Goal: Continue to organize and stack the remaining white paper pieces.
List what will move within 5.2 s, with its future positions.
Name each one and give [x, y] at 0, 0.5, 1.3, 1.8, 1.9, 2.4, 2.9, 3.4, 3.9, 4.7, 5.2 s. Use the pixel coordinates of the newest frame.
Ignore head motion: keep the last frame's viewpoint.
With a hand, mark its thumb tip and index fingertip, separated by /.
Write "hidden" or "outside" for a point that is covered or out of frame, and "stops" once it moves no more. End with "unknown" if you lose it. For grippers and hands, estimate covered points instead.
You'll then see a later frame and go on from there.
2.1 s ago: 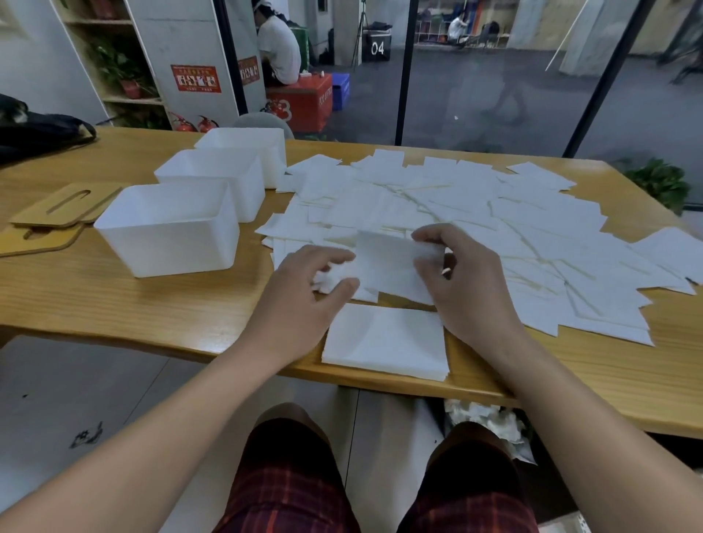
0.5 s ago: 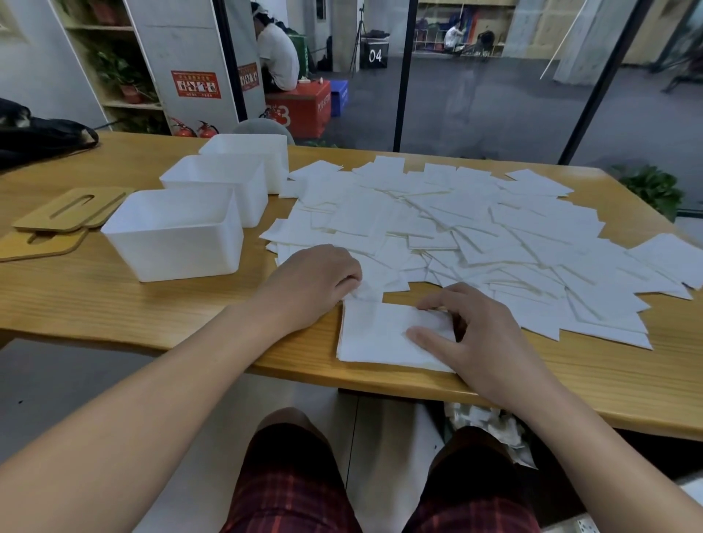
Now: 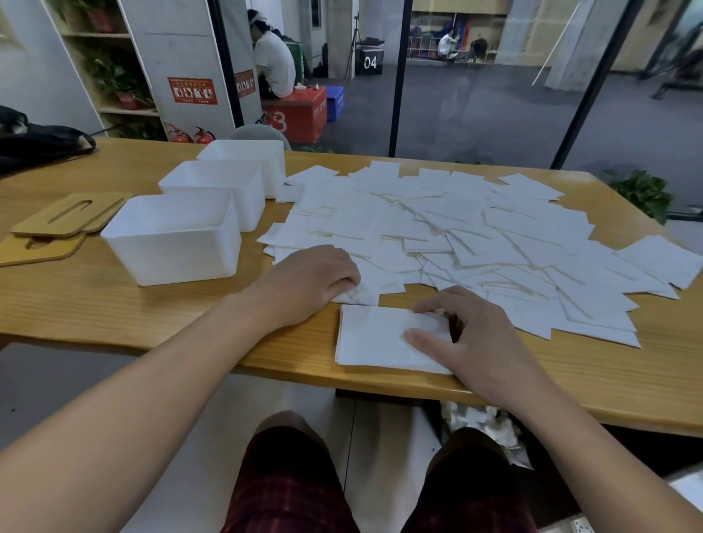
white paper piece: [354, 293] [353, 292] [413, 295] [415, 297] [411, 327] [408, 345] [408, 345] [408, 345] [408, 345] hidden hidden
white paper piece: hidden hidden hidden hidden hidden [364, 282] [359, 279] [400, 279] [408, 303] [395, 338] [396, 334]
left hand: [348, 279]/[351, 287] [354, 278]/[353, 286] [400, 279]/[408, 287] [381, 262]/[384, 245] [375, 286]/[378, 272] [357, 292]/[359, 282] [348, 282]/[348, 285] [376, 274]/[387, 271] [394, 272]/[379, 234] [370, 314]/[372, 287] [379, 287]/[371, 283]
right hand: [408, 334]/[416, 316] [407, 331]/[414, 315] [418, 258]/[419, 261] [444, 282]/[437, 259] [442, 302]/[439, 288] [427, 320]/[436, 306] [414, 328]/[423, 317] [438, 269]/[429, 271] [437, 275]/[446, 250] [424, 320]/[433, 302] [413, 309]/[420, 302]

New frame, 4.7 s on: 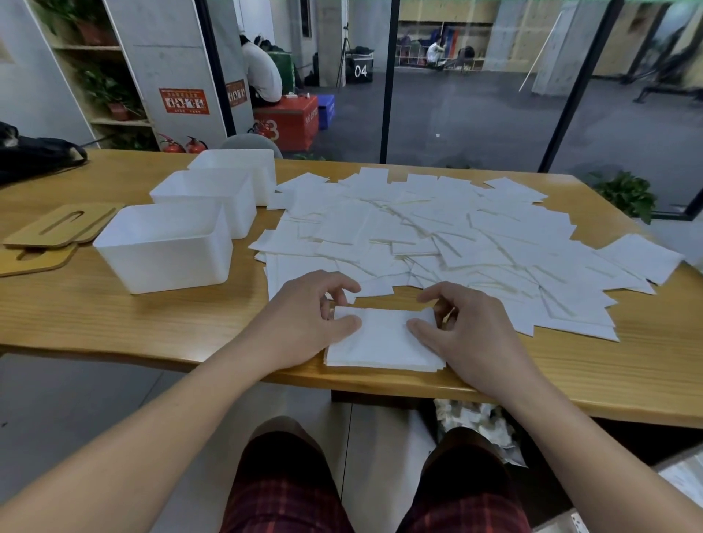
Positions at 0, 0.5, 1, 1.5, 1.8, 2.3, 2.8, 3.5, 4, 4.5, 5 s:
white paper piece: hidden [369, 281] [371, 273] [404, 293] [405, 285] [384, 328] [393, 335] [393, 335] [393, 335] hidden hidden
white paper piece: hidden hidden hidden hidden hidden hidden [464, 305] [459, 294] [412, 294] [394, 305] [394, 329]
left hand: [358, 315]/[360, 289] [367, 289]/[360, 285] [371, 272]/[371, 279] [401, 276]/[409, 281] [405, 250]/[401, 226] [371, 285]/[372, 279] [371, 305]/[375, 308] [385, 288]/[395, 276] [400, 266]/[411, 267] [360, 271]/[362, 278] [375, 304]/[375, 289]
right hand: [411, 319]/[419, 302] [400, 309]/[408, 302] [407, 297]/[415, 294] [424, 268]/[406, 270] [437, 261]/[416, 257] [420, 300]/[422, 298] [449, 302]/[459, 297] [449, 273]/[447, 285] [437, 275]/[430, 254] [438, 286]/[439, 275] [455, 310]/[462, 300]

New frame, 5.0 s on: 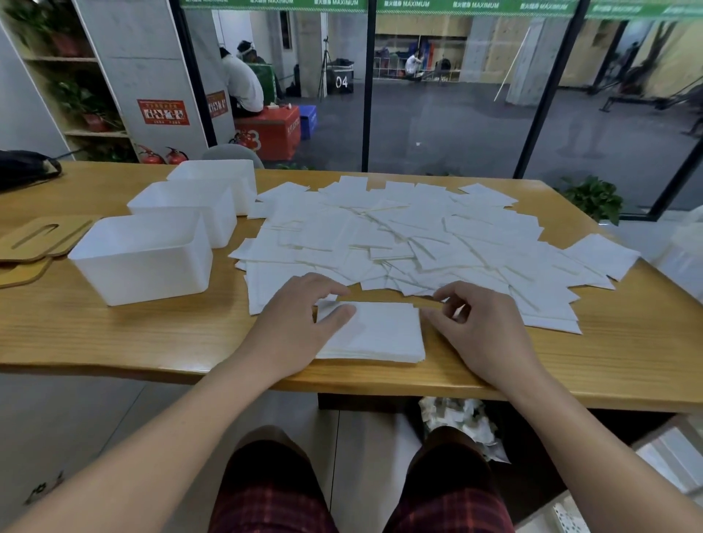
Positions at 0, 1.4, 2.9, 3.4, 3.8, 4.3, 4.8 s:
white paper piece: [371, 330] [396, 332] hidden hidden hidden hidden hidden
white paper piece: hidden [459, 310] [377, 329] [379, 333] [379, 333] [379, 333] hidden
white paper piece: hidden hidden hidden [412, 284] [404, 272] [384, 295] [372, 306]
left hand: [352, 306]/[352, 292] [393, 319]/[398, 306] [350, 295]/[346, 292] [353, 308]/[351, 302] [357, 292]/[361, 279] [379, 272]/[382, 249] [347, 284]/[349, 265]
right hand: [429, 310]/[436, 299] [451, 280]/[453, 299] [422, 298]/[424, 295] [409, 287]/[409, 294] [420, 265]/[419, 278] [420, 269]/[402, 265] [408, 288]/[409, 274]

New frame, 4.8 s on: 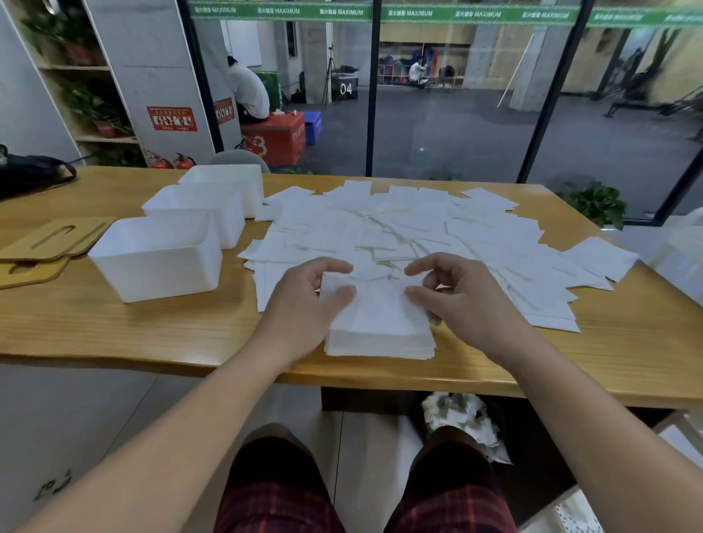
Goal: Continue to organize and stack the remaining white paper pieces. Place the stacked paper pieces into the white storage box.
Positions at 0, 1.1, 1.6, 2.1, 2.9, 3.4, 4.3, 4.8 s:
stack of white paper pieces: [380, 343] [387, 293] [387, 299] [385, 300] [384, 303] [356, 282] [133, 204] [153, 239]
left hand: [352, 282]/[354, 264] [368, 287]/[344, 248] [370, 306]/[350, 247] [362, 306]/[348, 249] [357, 301]/[342, 245] [321, 278]/[297, 232] [101, 204]/[100, 215] [121, 230]/[129, 243]
right hand: [410, 286]/[411, 273] [402, 293]/[407, 273] [401, 293]/[411, 253] [400, 289]/[413, 251] [386, 301]/[409, 259] [374, 279]/[377, 268] [175, 205]/[180, 188] [182, 237]/[179, 225]

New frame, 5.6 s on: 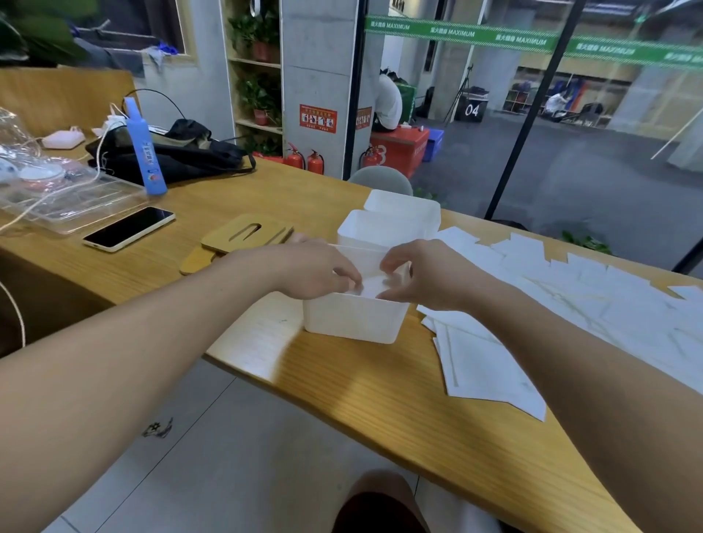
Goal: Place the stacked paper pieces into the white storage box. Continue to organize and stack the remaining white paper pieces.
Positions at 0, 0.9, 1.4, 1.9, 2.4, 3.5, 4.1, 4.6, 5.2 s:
white paper piece: hidden hidden hidden [552, 386] [552, 385] [601, 463] [595, 466] stops
left hand: [350, 277]/[362, 285] [351, 266]/[353, 272] [497, 344]/[503, 343] [546, 388]/[532, 378] [529, 380]/[531, 369] [555, 399]/[569, 391] [531, 304]/[497, 291] [524, 317]/[485, 292] [513, 303]/[503, 314]
right hand: [378, 295]/[383, 268] [384, 266]/[392, 249] [507, 336]/[505, 329] [566, 404]/[567, 384] [568, 388]/[565, 395] [625, 429]/[618, 418] [604, 437]/[604, 437] [597, 432]/[600, 434] [593, 386]/[591, 390]

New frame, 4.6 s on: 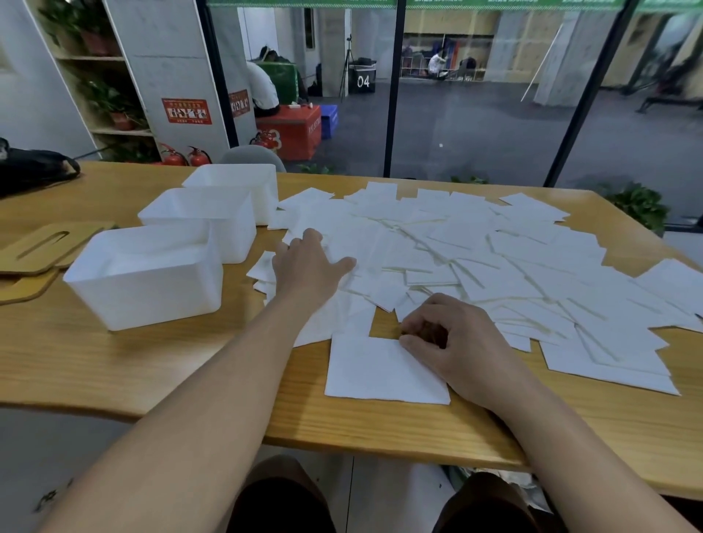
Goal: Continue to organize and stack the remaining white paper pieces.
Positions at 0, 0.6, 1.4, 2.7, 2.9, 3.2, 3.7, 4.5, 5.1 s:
white paper piece: [333, 243] [330, 240] [391, 334] [378, 364] [378, 364] [378, 364] [378, 364] hidden hidden
white paper piece: hidden hidden hidden [357, 250] [356, 251] [377, 255] [388, 328] [380, 359] [380, 359]
left hand: [353, 255]/[320, 240] [334, 243]/[328, 256] [348, 294]/[359, 285] [353, 264]/[326, 256] [344, 269]/[334, 269] [343, 245]/[344, 246] [363, 294]/[365, 296] [352, 316]/[344, 317] [345, 283]/[350, 269]
right hand: [405, 339]/[405, 340] [396, 298]/[391, 302] [414, 303]/[411, 301] [398, 336]/[404, 339] [399, 332]/[404, 338] [411, 296]/[416, 267] [421, 292]/[414, 289] [388, 311]/[393, 300] [384, 308]/[389, 315]

